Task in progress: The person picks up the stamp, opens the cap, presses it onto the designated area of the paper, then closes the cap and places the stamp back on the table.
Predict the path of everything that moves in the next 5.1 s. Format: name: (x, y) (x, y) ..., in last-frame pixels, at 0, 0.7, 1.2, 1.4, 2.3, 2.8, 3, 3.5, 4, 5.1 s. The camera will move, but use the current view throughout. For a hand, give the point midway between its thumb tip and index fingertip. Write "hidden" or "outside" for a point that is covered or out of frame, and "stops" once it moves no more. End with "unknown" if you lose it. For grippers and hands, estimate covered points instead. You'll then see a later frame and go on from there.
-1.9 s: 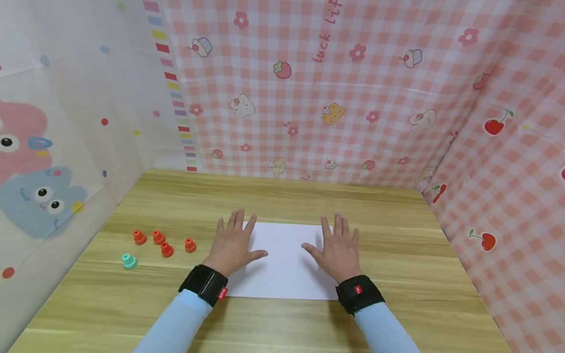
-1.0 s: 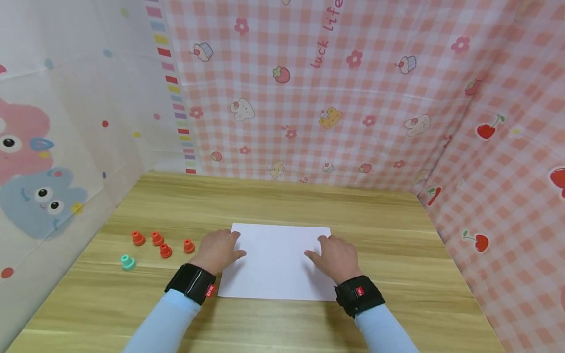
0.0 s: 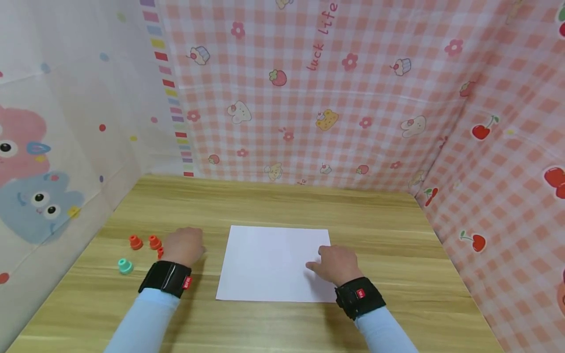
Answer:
red stamp: hidden hidden hidden hidden (218, 237) (238, 238) (246, 238) (265, 242) (278, 248) (278, 237)
red stamp cap: hidden hidden hidden hidden hidden (243, 238) (251, 239) (272, 243) (285, 248) (295, 241)
left hand: (204, 245) (191, 247) (190, 245) (192, 246) (221, 239) (240, 239) (248, 238) (268, 241) (280, 246) (281, 236)
right hand: (312, 259) (311, 259) (311, 259) (311, 259) (306, 257) (300, 254) (297, 253) (287, 246) (282, 242) (291, 235)

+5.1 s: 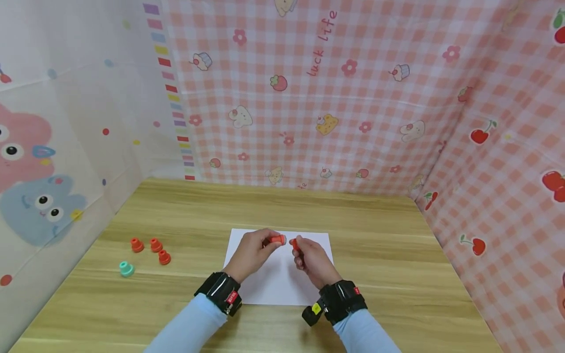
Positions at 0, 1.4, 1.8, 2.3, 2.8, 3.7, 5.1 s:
red stamp: (278, 239) (278, 234) (278, 235) (279, 236) (279, 236) (281, 236) (275, 224)
red stamp cap: (295, 244) (300, 246) (301, 245) (305, 247) (305, 246) (308, 249) (310, 242)
left hand: (281, 239) (277, 232) (276, 232) (277, 235) (277, 235) (277, 235) (279, 226)
right hand: (291, 238) (297, 239) (299, 238) (303, 240) (302, 239) (306, 242) (307, 235)

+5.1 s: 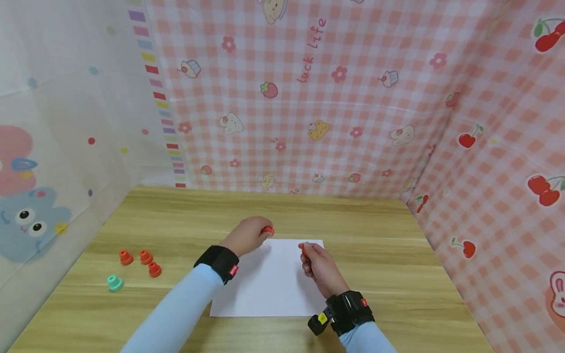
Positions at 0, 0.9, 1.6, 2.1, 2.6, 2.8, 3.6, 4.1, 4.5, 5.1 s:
red stamp: (267, 230) (278, 245) (281, 249) (280, 244) (260, 228) (255, 227) (228, 225) (215, 227) (214, 232) (214, 235)
red stamp cap: (303, 249) (291, 249) (288, 249) (287, 246) (266, 230) (261, 229) (233, 228) (217, 230) hidden hidden
left hand: (272, 232) (281, 244) (285, 247) (283, 244) (263, 226) (258, 224) (235, 226) (219, 225) (217, 232) (218, 231)
right hand: (300, 242) (290, 241) (286, 242) (285, 242) (289, 241) (290, 243) (296, 252) (299, 260) stops

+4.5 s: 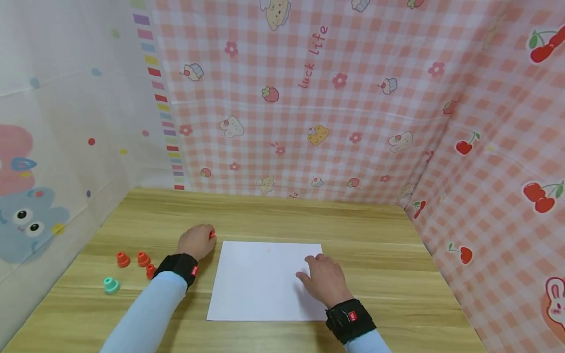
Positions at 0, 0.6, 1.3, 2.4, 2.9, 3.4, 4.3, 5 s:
red stamp: (150, 271) (150, 271) (150, 271) (150, 271) (150, 271) (155, 273) hidden (195, 251)
left hand: (216, 235) (217, 234) (212, 231) (165, 253) (157, 265) (155, 262) (171, 256) (197, 250)

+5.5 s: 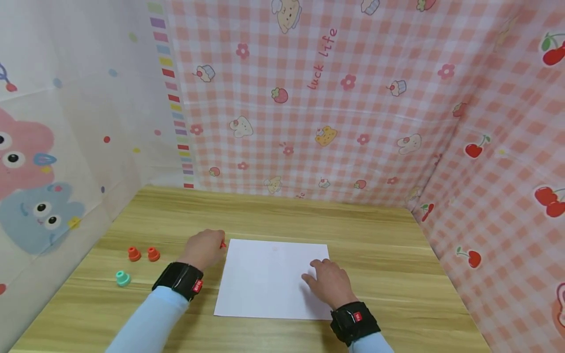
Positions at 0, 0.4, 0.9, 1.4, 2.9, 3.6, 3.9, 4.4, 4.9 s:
red stamp: (222, 244) (236, 248) (257, 250) (274, 250) (288, 259) (284, 251) (276, 245) (268, 241) (269, 242)
red stamp cap: (225, 247) (239, 250) (263, 251) (280, 250) (295, 260) (299, 256) stops
left hand: (225, 245) (239, 247) (259, 249) (276, 248) (291, 257) (287, 250) (279, 244) (271, 242) (268, 242)
right hand: (305, 267) (304, 266) (302, 260) (295, 253) (292, 252) (296, 248) stops

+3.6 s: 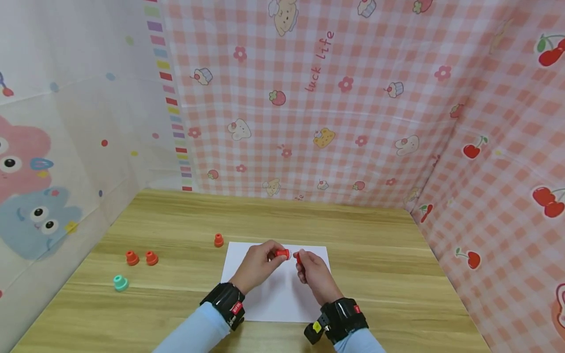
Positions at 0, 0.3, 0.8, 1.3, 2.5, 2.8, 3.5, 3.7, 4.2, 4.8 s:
red stamp: (282, 254) (275, 247) (267, 244) (268, 245) stops
left hand: (285, 252) (278, 246) (270, 245) stops

